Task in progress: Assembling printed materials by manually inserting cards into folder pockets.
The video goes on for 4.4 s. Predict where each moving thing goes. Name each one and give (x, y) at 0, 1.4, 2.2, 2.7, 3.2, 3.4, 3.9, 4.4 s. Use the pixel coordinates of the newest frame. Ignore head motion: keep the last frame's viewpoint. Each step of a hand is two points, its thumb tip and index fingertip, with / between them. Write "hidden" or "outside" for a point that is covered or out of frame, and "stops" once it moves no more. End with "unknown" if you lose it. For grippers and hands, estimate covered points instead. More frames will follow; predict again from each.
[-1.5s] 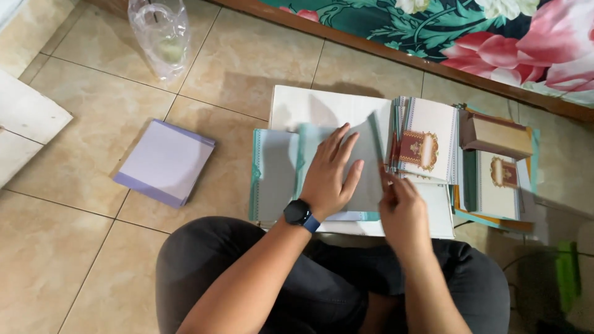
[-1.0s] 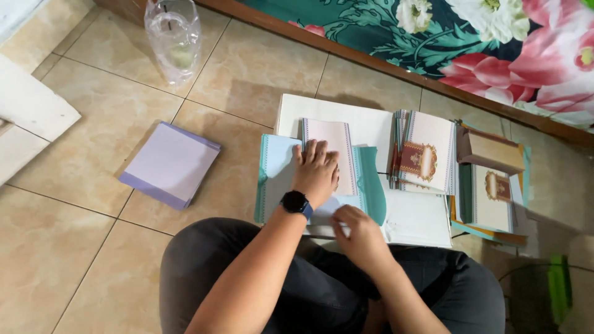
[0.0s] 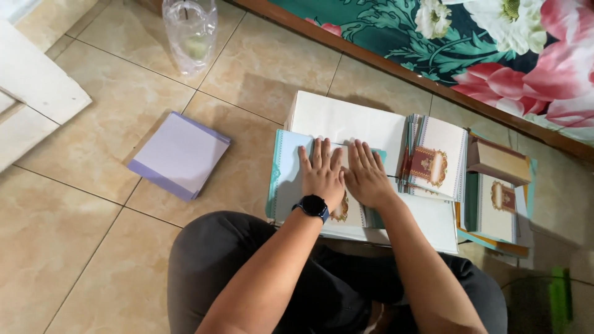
teal and cream folding invitation card: (338, 184) (335, 187) (428, 161) (413, 162) stops
teal and cream folding invitation card: hidden hidden (340, 185) (337, 184) (326, 181) stops
left hand: (341, 170)/(339, 149) (343, 163)/(333, 145) (363, 171)/(364, 158) (365, 207)/(370, 179) (358, 184)/(359, 165) (354, 186)/(357, 164) (357, 187)/(355, 161) (373, 172)/(363, 156)
right hand: (346, 171)/(353, 145) (348, 206)/(361, 191) (440, 175)/(450, 166) (372, 205)/(393, 188) (363, 212)/(359, 192) (358, 179)/(362, 154) (359, 242)/(370, 217) (368, 208)/(374, 197)

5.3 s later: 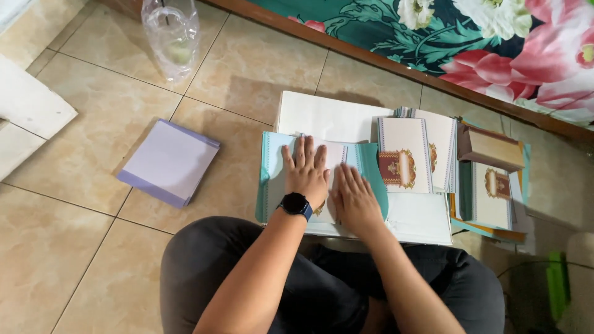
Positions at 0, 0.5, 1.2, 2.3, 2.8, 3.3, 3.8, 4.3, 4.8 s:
teal and cream folding invitation card: (318, 181) (317, 180) (332, 175) (405, 148) (435, 143) (429, 146) stops
left hand: (327, 168)/(323, 147) (327, 166)/(321, 142) (323, 157)/(313, 132) (346, 175)/(355, 165) (354, 185)/(358, 168) (361, 197)/(365, 175) (352, 179)/(354, 162) (351, 182)/(348, 157) (357, 169)/(350, 157)
right hand: (333, 193)/(338, 168) (325, 236)/(341, 207) (331, 186)/(340, 185) (382, 176)/(430, 161) (458, 164)/(463, 153) (365, 195)/(386, 176) (365, 193)/(358, 170) (354, 238)/(365, 201) (354, 200)/(371, 177)

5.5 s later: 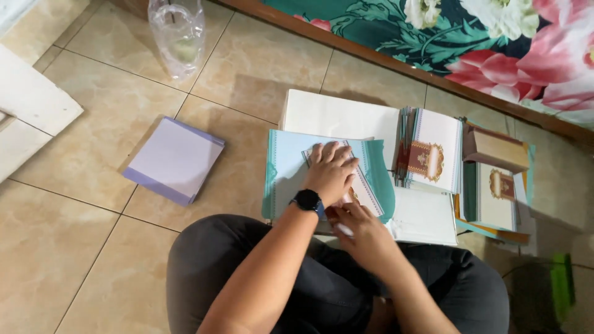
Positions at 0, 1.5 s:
teal and cream folding invitation card: (342, 182) (346, 199)
left hand: (353, 176)/(357, 161) (345, 157)/(328, 158)
right hand: (334, 234)/(332, 213) (358, 200)/(375, 189)

